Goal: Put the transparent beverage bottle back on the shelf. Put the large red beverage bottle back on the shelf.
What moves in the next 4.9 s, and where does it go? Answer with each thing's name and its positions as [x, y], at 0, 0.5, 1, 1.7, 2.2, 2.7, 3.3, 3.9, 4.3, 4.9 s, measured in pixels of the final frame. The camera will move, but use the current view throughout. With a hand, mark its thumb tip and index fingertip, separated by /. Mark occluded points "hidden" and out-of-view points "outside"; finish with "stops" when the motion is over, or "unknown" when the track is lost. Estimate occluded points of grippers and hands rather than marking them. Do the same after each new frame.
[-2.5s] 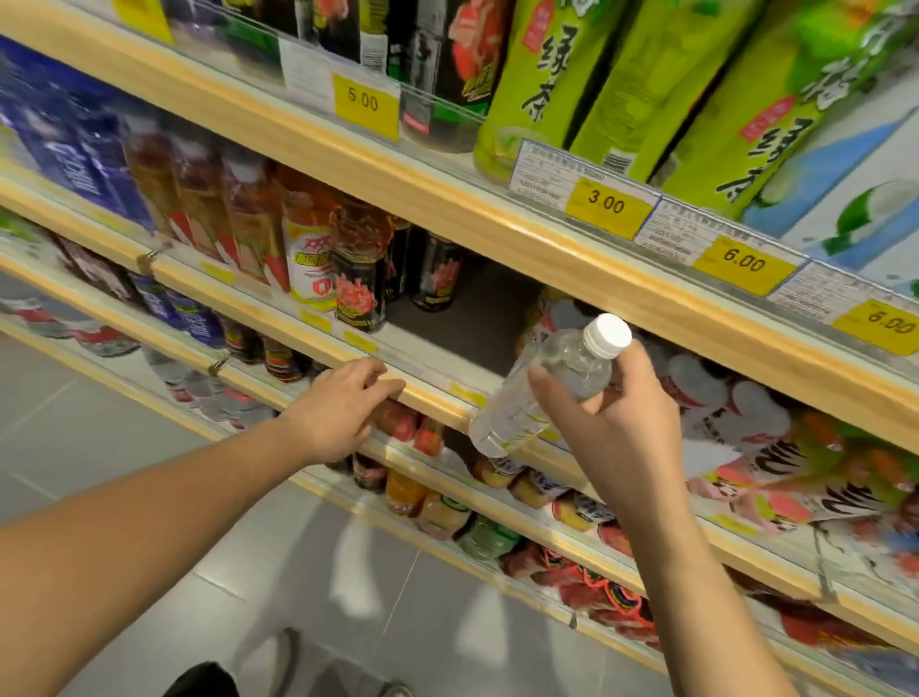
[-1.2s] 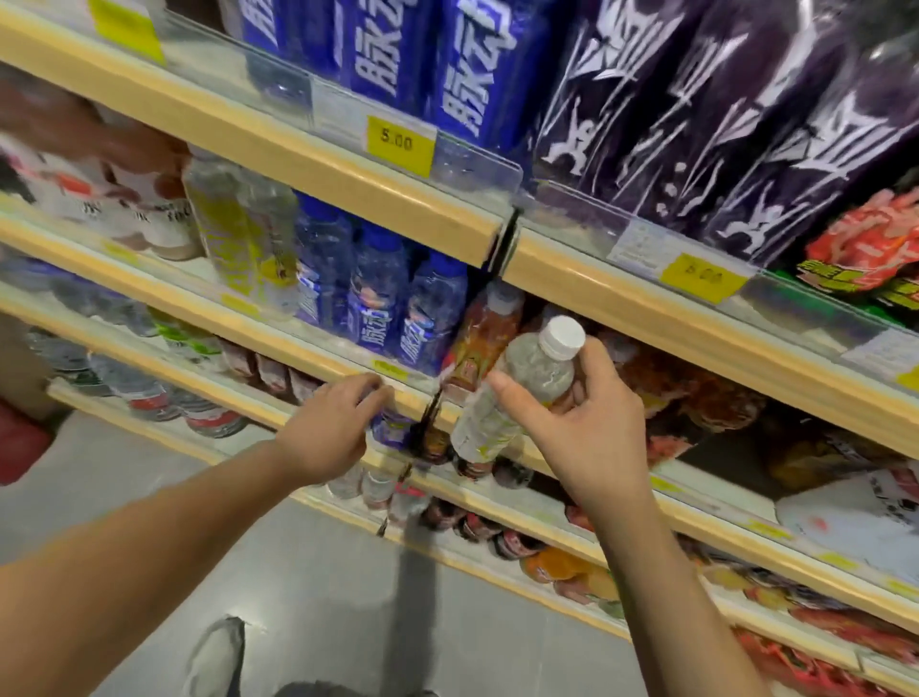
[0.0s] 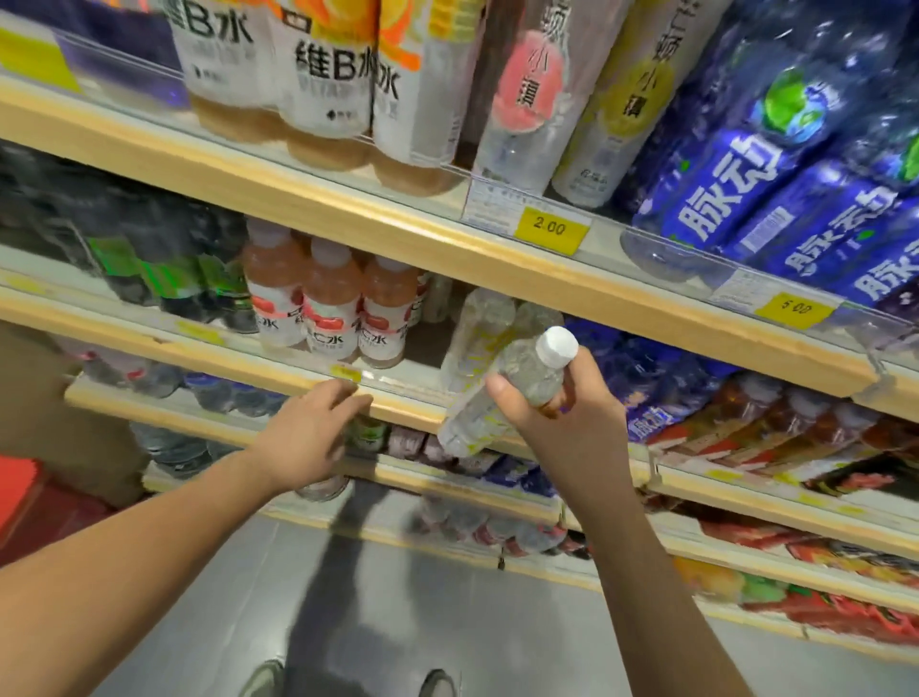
clear bottle with white cap: [505, 394] [444, 356] [429, 334] [417, 326] [425, 330] [418, 333] [428, 325] [428, 325] [428, 325] hidden
left hand: [337, 445]/[366, 393] [319, 425]/[356, 388] [317, 426]/[358, 386] [320, 427]/[356, 390] [323, 433]/[358, 394] [323, 436]/[358, 394] [339, 433]/[359, 400] [499, 530]/[491, 476] [761, 664]/[729, 577] outside/[886, 583]
right hand: [496, 385]/[532, 368] [420, 353]/[468, 325] [400, 343]/[434, 319] [399, 323]/[445, 349] [428, 314]/[450, 351] [423, 314]/[441, 346] [425, 338]/[444, 313] [611, 565]/[634, 512] outside/[905, 656] outside

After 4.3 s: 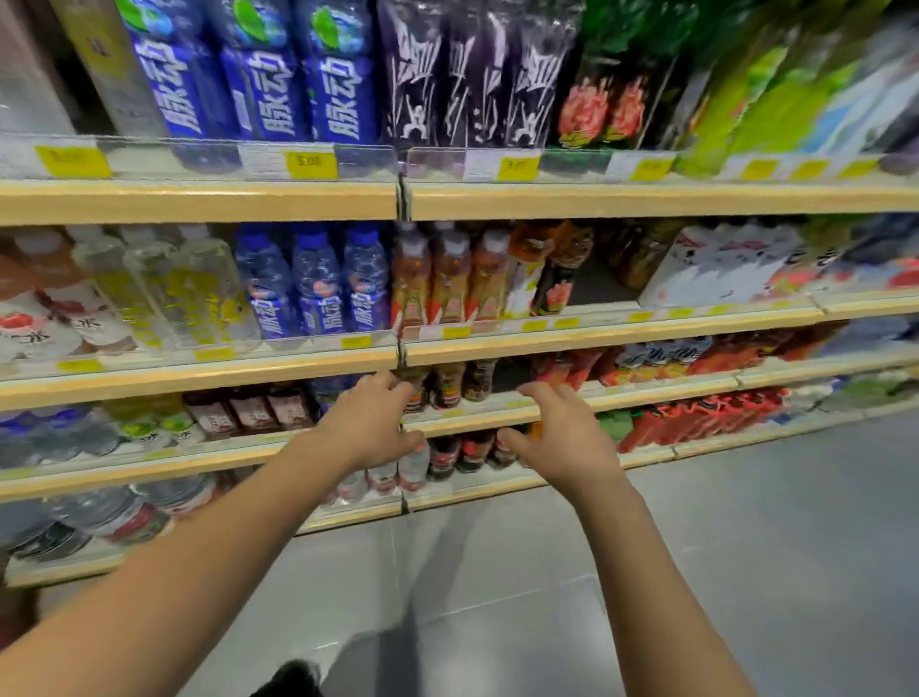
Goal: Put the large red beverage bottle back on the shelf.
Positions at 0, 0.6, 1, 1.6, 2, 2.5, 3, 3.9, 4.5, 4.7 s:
large red bottle with red cap: [582, 366] [582, 366] [582, 366] [582, 366] [582, 366] [582, 366] [597, 362] [683, 375] [810, 372] [831, 369]
left hand: [427, 432]/[412, 388] [577, 387]/[563, 354] [592, 377]/[574, 347] [600, 405]/[577, 387] [571, 433]/[551, 410] [566, 430]/[556, 406] [560, 430]/[550, 405] [608, 426]/[596, 407] [714, 424]/[695, 411] [734, 414]/[720, 403]
right hand: [502, 424]/[520, 384] [619, 391]/[631, 360] [634, 371]/[637, 346] [629, 377]/[621, 357] [599, 394]/[595, 376] [591, 363]/[616, 374] [587, 365]/[613, 363] [678, 381]/[694, 361] [799, 376]/[812, 356] [820, 374]/[833, 355]

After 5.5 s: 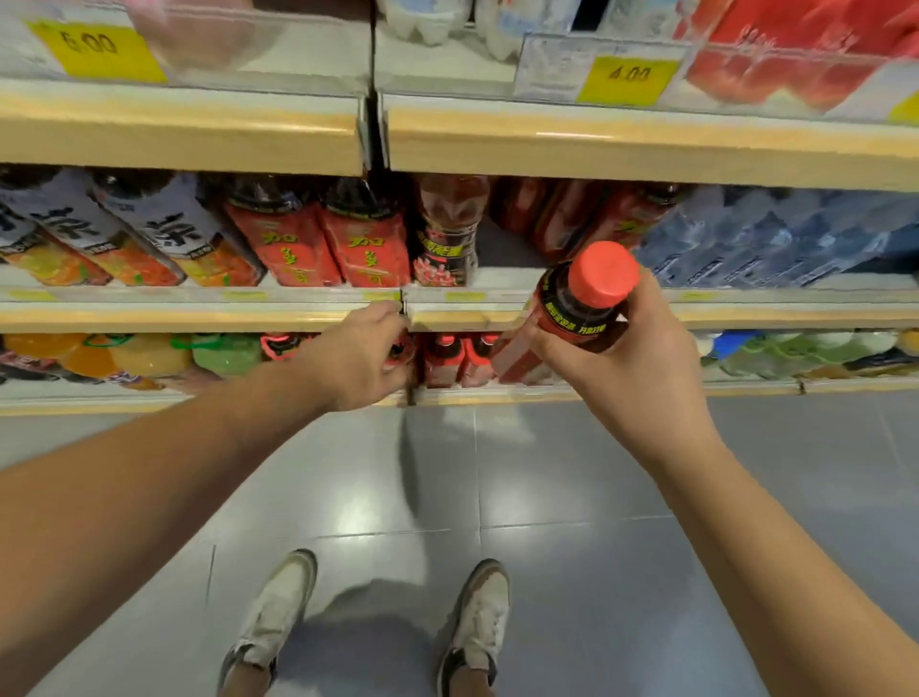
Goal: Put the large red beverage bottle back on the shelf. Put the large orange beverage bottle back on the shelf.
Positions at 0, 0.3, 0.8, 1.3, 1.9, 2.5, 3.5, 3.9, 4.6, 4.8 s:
large red bottle with red cap: [561, 316] [599, 286] [590, 243] [575, 236] [558, 231] [564, 225] stops
large orange bottle with black cap: [448, 230] [448, 230] [448, 230] [448, 230] [448, 230] [448, 230] [448, 230] [454, 207] [487, 205] [484, 211]
left hand: [404, 369]/[408, 318] [438, 360]/[433, 304] [448, 364]/[441, 320] [442, 365]/[437, 319] [437, 363]/[437, 316] [429, 365]/[428, 318] [458, 262]/[417, 204] [499, 222]/[413, 204] [535, 208]/[491, 213] [532, 223]/[497, 240]
right hand: [529, 334]/[577, 281] [578, 304]/[622, 250] [570, 270]/[609, 216] [559, 259]/[589, 236] [590, 221]/[602, 235] [477, 266]/[516, 208] [493, 300]/[493, 260] [531, 337]/[516, 308] [547, 366]/[517, 308] [543, 371]/[515, 309]

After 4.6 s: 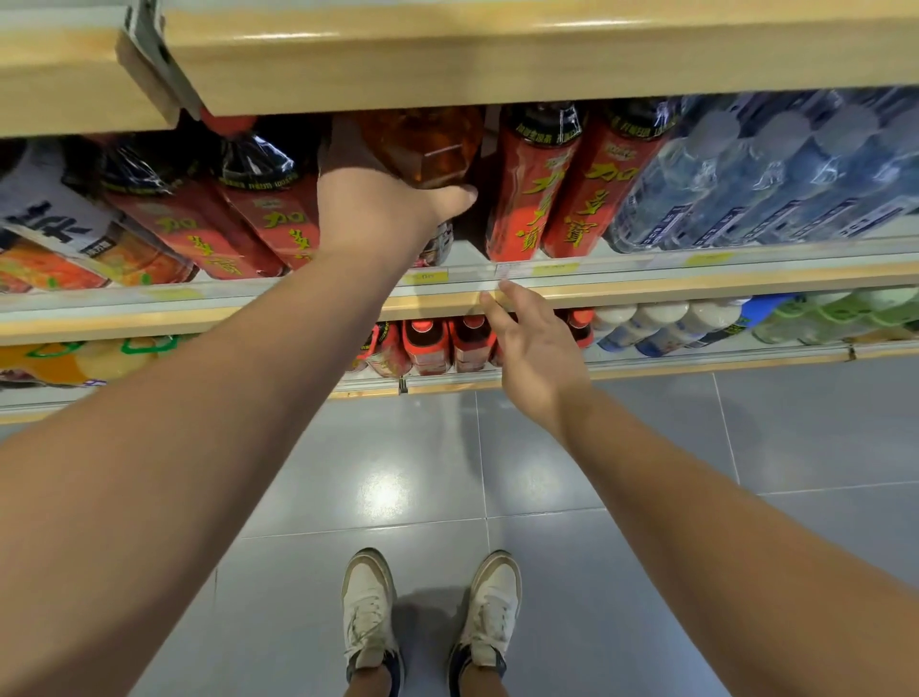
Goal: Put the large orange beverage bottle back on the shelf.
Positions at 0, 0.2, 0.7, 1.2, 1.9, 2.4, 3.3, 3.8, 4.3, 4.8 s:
large orange bottle with black cap: [424, 161] [404, 168] [355, 208] [205, 276] outside outside outside outside outside outside
left hand: [482, 159]/[434, 171] [469, 178]/[429, 205] [434, 247]/[323, 164] [284, 292]/[199, 227] outside outside outside outside outside outside
right hand: [526, 354]/[489, 286] [523, 360]/[487, 287] [500, 350]/[488, 287] [465, 351]/[443, 303] [371, 364]/[341, 299] [260, 360]/[246, 309] outside outside outside outside

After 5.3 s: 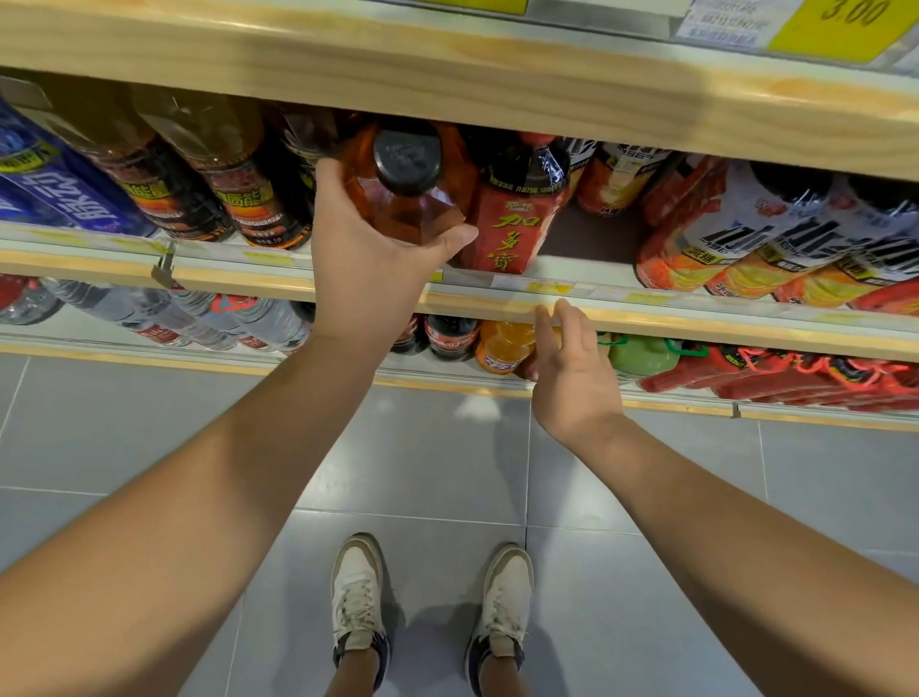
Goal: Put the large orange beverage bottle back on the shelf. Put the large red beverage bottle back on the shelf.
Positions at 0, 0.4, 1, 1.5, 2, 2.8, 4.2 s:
large orange bottle with black cap: [411, 187] [425, 170] [422, 172] [415, 203] stops
large red bottle with red cap: [513, 205] [513, 205] [513, 205] [513, 205] [513, 205] [528, 221] outside
left hand: [476, 230]/[391, 168] [476, 182]/[433, 174] [458, 151]/[394, 128] [450, 266]/[399, 232] [465, 333]/[458, 278] [444, 356]/[467, 291] [712, 368]/[707, 334]
right hand: [551, 377]/[548, 307] [551, 382]/[547, 305] [550, 379]/[546, 304] [540, 328]/[551, 297] [511, 231]/[555, 251] [505, 264]/[536, 216] outside

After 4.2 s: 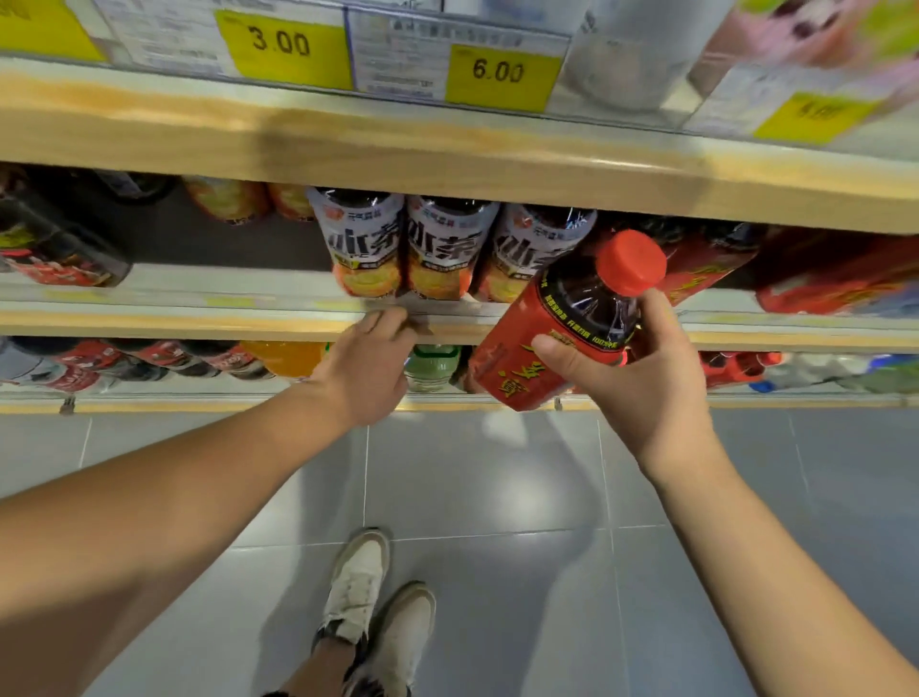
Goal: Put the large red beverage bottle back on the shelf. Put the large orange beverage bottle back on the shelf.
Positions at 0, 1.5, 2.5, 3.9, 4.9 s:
large red bottle with red cap: [560, 325] [880, 276] [776, 267] stops
left hand: [403, 371]/[407, 337] [608, 385]/[610, 326] [637, 394]/[615, 323] [619, 401]/[607, 329] outside/[855, 347]
right hand: [542, 338]/[590, 281] [851, 304]/[903, 254] [776, 270]/[793, 243] [777, 353]/[810, 287] outside

